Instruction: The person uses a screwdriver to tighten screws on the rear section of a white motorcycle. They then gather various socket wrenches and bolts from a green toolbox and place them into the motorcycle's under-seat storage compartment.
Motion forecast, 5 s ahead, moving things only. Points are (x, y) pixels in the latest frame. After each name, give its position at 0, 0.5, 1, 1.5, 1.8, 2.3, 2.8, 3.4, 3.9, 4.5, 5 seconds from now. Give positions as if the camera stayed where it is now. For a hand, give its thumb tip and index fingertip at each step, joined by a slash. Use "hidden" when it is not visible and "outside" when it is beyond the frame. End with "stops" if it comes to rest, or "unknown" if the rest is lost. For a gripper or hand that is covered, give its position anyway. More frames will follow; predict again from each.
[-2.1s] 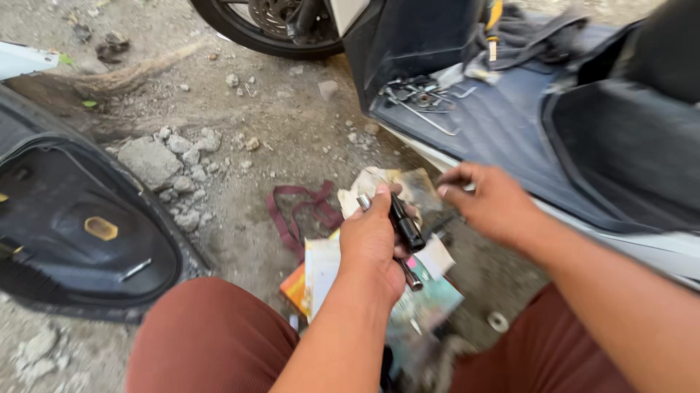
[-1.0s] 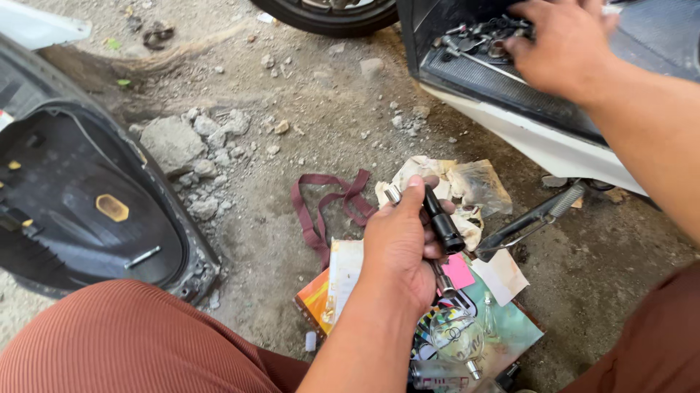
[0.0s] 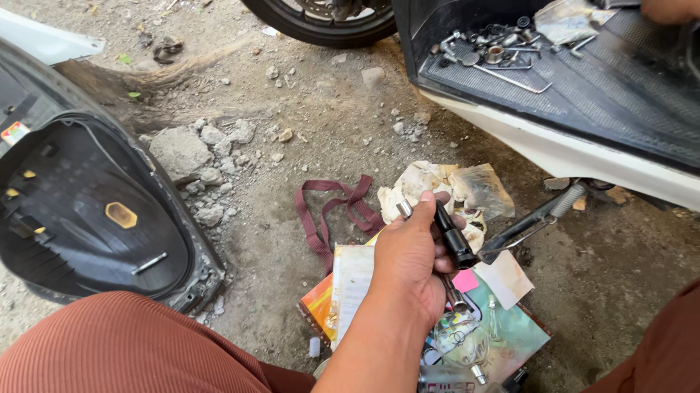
black deep socket: (453, 235) (450, 234) (433, 244) (375, 243) (384, 265) (478, 163) hidden hidden hidden hidden hidden
chrome Y-shaped socket wrench: (435, 260) (433, 258) (420, 269) (376, 267) (384, 292) (458, 203) hidden hidden hidden hidden hidden
left hand: (426, 195)/(443, 200) (423, 196)/(440, 201) (406, 210)/(422, 213) (346, 218)/(356, 218) (360, 237)/(368, 239) (443, 109)/(451, 120) unknown
right hand: (576, 14)/(593, 0) (596, 27)/(610, 23) (582, 63)/(591, 66) (482, 292)/(471, 291) (488, 315)/(461, 295) (508, 137)/(472, 159) unknown

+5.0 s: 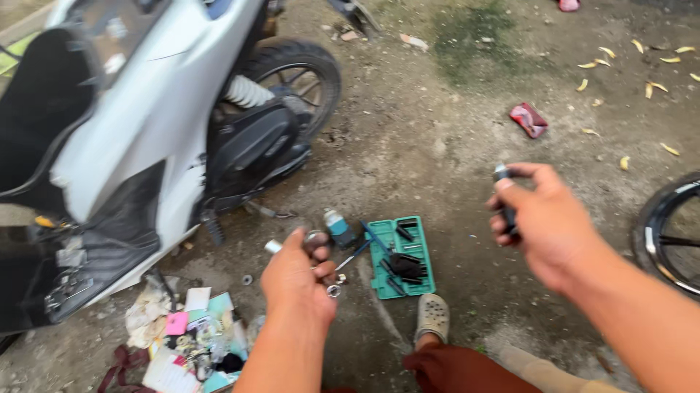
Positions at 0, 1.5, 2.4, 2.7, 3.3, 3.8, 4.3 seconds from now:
black deep socket: (507, 207) (517, 3) outside outside outside outside outside
chrome Y-shaped socket wrench: (308, 267) (463, 10) outside outside outside outside outside
left hand: (300, 228)/(307, 235) (449, 44)/(450, 44) outside outside outside outside outside
right hand: (498, 185)/(500, 173) outside outside outside outside outside outside

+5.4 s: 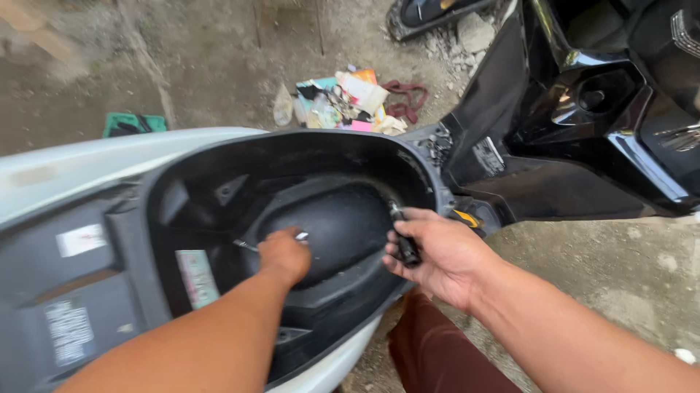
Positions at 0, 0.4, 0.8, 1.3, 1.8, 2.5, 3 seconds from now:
black deep socket: (405, 240) (395, 222) (374, 208) (352, 205) (349, 178) (331, 180) (318, 181)
left hand: (296, 241)/(296, 230) (328, 226)/(323, 218) (373, 222)/(372, 206) (342, 216)/(346, 204) (339, 181)/(337, 173) (344, 175)/(345, 167) (307, 179)/(306, 190)
right hand: (398, 222)/(395, 212) (394, 204)/(393, 193) (382, 195)/(391, 184) (401, 211)/(405, 190) (405, 183)/(431, 154) (399, 177)/(413, 154) (385, 186)/(387, 178)

